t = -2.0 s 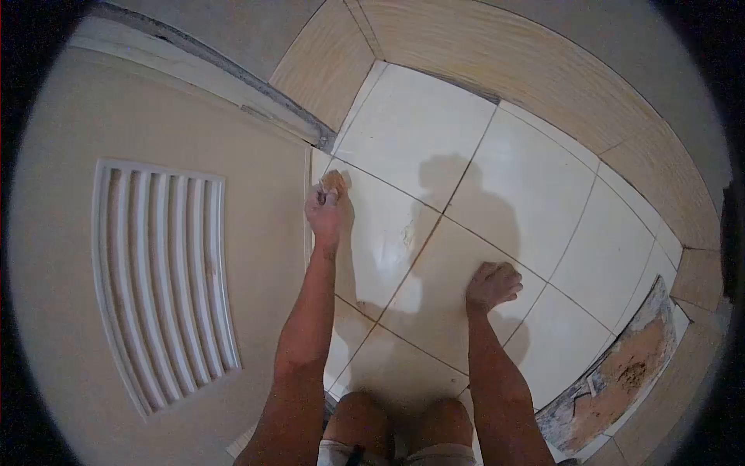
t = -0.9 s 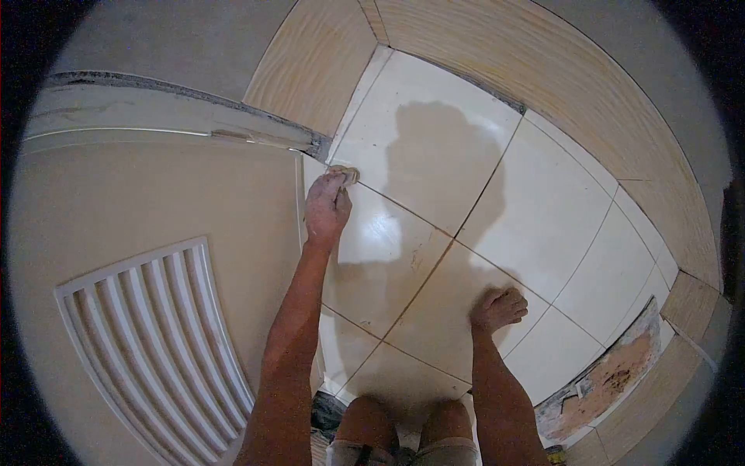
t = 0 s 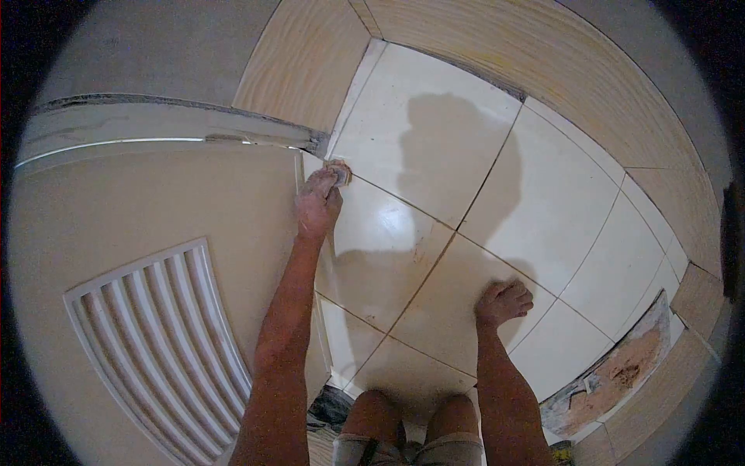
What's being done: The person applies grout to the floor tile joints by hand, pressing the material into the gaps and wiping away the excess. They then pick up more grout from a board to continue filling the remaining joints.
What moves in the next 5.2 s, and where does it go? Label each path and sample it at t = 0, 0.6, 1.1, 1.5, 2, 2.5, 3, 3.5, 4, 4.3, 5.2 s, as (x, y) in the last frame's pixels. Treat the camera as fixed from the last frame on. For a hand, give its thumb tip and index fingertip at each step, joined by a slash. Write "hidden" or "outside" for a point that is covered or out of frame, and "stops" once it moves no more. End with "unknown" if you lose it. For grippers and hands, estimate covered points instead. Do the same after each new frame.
small grout spreader: (340, 174) (313, 157) (314, 162) (330, 166) (366, 176) (328, 175) (332, 171) (331, 149) (361, 174) stops
left hand: (331, 184)/(332, 172) (314, 170)/(309, 168) (315, 175)/(306, 164) (330, 177)/(322, 168) (365, 192)/(366, 176) (331, 189)/(326, 177) (332, 184)/(325, 177) (334, 162)/(332, 153) (363, 193)/(357, 176) stops

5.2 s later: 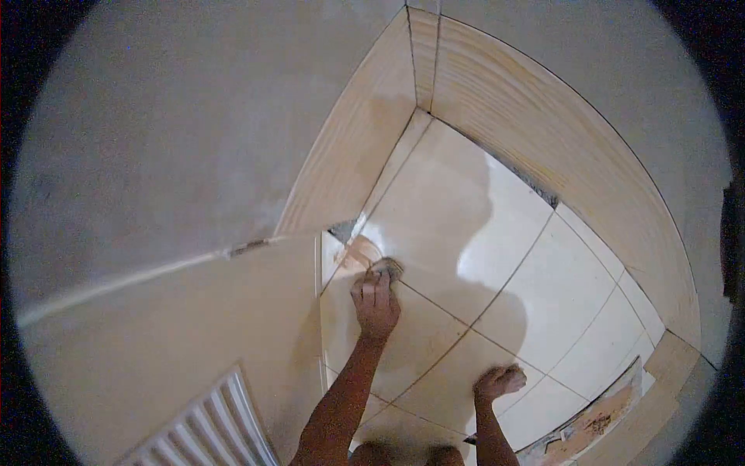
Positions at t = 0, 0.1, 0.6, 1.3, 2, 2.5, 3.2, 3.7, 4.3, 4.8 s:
small grout spreader: (388, 269) (386, 270) (379, 258) (399, 273) (403, 288) (381, 272) (404, 284) (374, 260) (418, 297) (433, 303)
left hand: (388, 288)/(384, 274) (388, 287)/(384, 273) (378, 274)/(380, 258) (384, 284)/(393, 274) (391, 296)/(404, 282) (385, 295)/(394, 278) (399, 292)/(400, 272) (367, 279)/(374, 262) (410, 305)/(420, 294) (422, 319)/(435, 303)

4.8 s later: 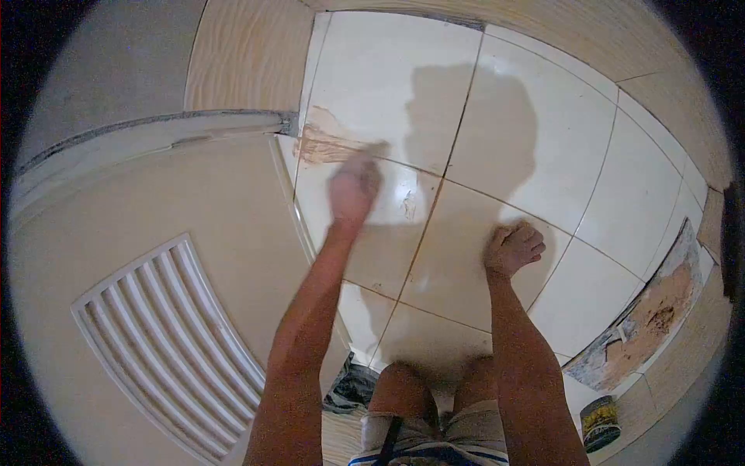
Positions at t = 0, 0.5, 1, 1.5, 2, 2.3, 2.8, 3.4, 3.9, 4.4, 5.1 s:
small grout spreader: (375, 151) (353, 140) (405, 163) (375, 142) (286, 160) (343, 142) (298, 139) (382, 142) (318, 135) (328, 136) (396, 174)
left hand: (371, 172)/(376, 150) (356, 159)/(356, 144) (400, 177)/(404, 162) (375, 160)/(368, 147) (295, 159)/(284, 161) (340, 157)/(336, 141) (299, 149)/(293, 137) (379, 158)/(381, 137) (325, 153)/(322, 140) (348, 150)/(342, 137) (389, 191)/(396, 176)

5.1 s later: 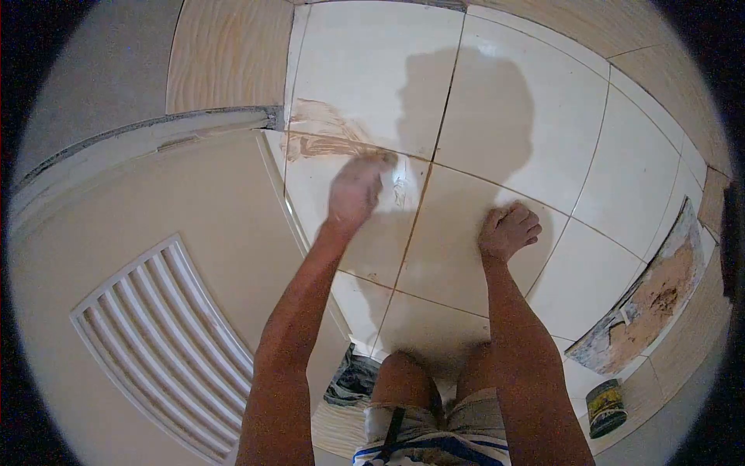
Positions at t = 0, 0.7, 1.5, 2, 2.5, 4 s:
small grout spreader: (382, 160) (410, 160) (396, 133) (420, 157) (420, 173) (355, 143)
left hand: (376, 178)/(382, 162) (396, 172)/(402, 158) (394, 137)/(390, 132) (411, 176)/(421, 160) (412, 192)/(422, 171) (360, 161)/(351, 141)

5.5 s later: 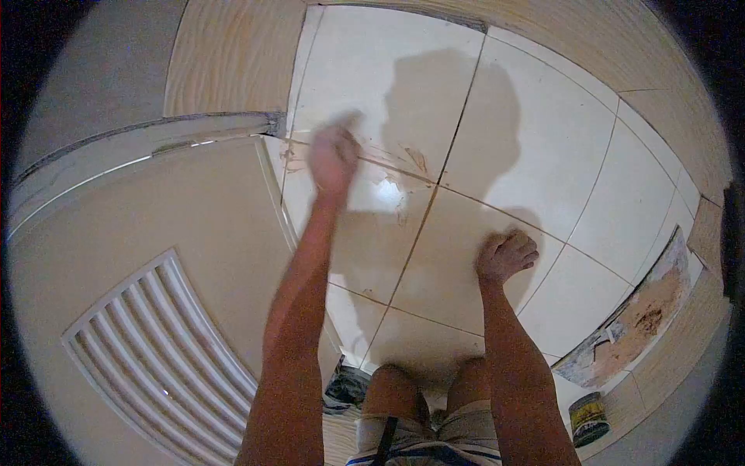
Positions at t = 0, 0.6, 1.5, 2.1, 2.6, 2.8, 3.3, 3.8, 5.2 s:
small grout spreader: (348, 121) (294, 155) (264, 127) (278, 152) (285, 165) (351, 163) (352, 185) (377, 185) (467, 186)
left hand: (344, 138)/(348, 122) (304, 172)/(294, 163) (268, 139)/(260, 129) (283, 161)/(279, 149) (287, 173)/(282, 166) (349, 174)/(341, 162) (356, 191)/(350, 190) (382, 190)/(379, 190) (464, 196)/(460, 190)

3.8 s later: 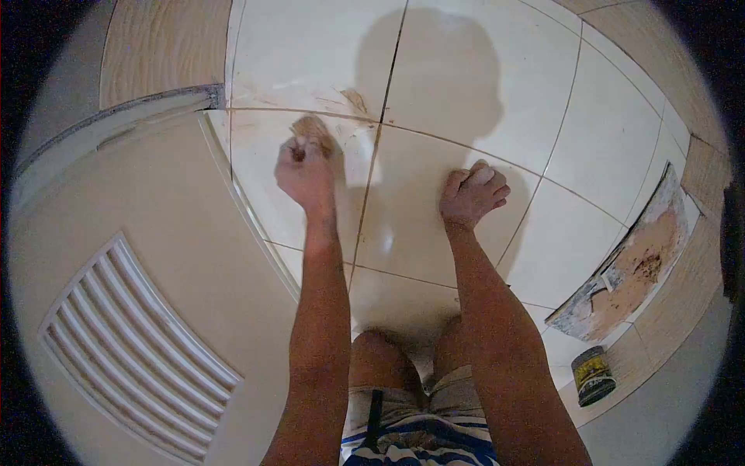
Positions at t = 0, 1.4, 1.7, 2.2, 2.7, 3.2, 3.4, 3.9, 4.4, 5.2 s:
small grout spreader: (311, 132) (410, 118) (385, 105) (401, 117) (394, 113) (378, 98) (368, 115) (361, 110) (345, 126) (388, 165)
left hand: (316, 135)/(314, 137) (407, 129)/(402, 123) (391, 127)/(387, 108) (392, 132)/(402, 115) (379, 121)/(395, 115) (378, 122)/(392, 101) (370, 130)/(375, 112) (364, 124)/(361, 113) (353, 128)/(334, 125) (387, 177)/(391, 161)
right hand: (462, 172)/(479, 165) (459, 172)/(475, 168) (460, 172)/(477, 166) (461, 172)/(476, 170) (459, 173)/(477, 169) (460, 173)/(475, 170) (462, 170)/(477, 166) (461, 177)/(477, 176) (481, 185)/(498, 174) (575, 269)/(584, 266)

